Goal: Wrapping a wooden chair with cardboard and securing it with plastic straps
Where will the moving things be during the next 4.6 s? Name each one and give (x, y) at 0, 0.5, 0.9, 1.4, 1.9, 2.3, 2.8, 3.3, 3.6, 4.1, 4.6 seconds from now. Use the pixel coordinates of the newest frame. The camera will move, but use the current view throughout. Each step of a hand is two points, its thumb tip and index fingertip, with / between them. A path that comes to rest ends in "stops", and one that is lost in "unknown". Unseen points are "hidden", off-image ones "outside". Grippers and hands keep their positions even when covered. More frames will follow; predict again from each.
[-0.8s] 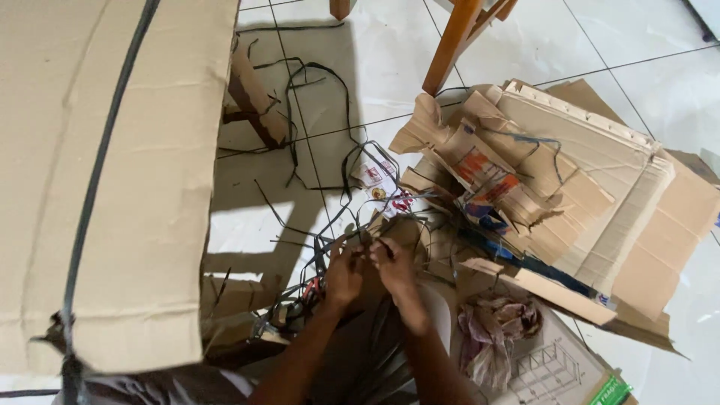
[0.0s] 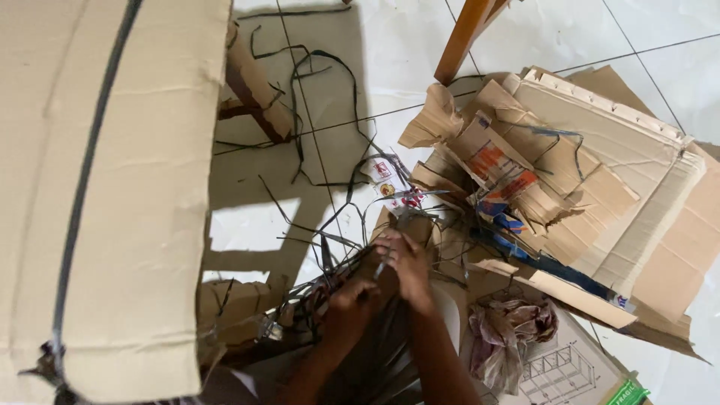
dark grey plastic strap: (380, 268) (368, 298) (349, 330) (339, 303) (325, 318) (325, 306) (333, 324) (334, 337) (329, 342) (337, 325) (315, 317)
left hand: (376, 294)/(375, 289) (334, 343)/(328, 332) (305, 361)/(301, 338) (338, 333)/(342, 320) (327, 328)/(323, 321) (332, 330)/(327, 321) (327, 343)/(327, 342) (324, 350)/(324, 347) (319, 353)/(318, 347) (290, 337)/(295, 336) (253, 338)/(255, 339)
right hand: (396, 235)/(388, 231) (405, 250)/(402, 246) (398, 273)/(395, 275) (344, 332)/(338, 332) (332, 347)/(332, 341) (332, 347)/(333, 343) (338, 351)/(334, 343) (337, 356)/(338, 346) (329, 360)/(333, 350) (372, 324)/(370, 316) (479, 289)/(475, 302)

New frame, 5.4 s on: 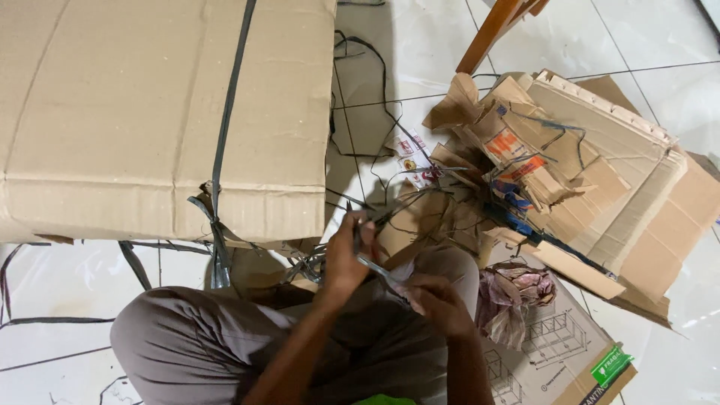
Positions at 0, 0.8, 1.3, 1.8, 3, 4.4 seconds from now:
dark grey plastic strap: (377, 269) (379, 257) (368, 251) (373, 272) (377, 278) (381, 286)
left hand: (370, 231)/(364, 212) (368, 255)/(372, 213) (362, 247)/(359, 224) (313, 242)/(327, 237) (317, 238)/(324, 250) (353, 296)/(346, 284)
right hand: (415, 292)/(405, 286) (378, 284)/(388, 259) (431, 258)/(429, 252) (463, 245)/(460, 245) (463, 243)/(461, 245) (427, 252)/(432, 249)

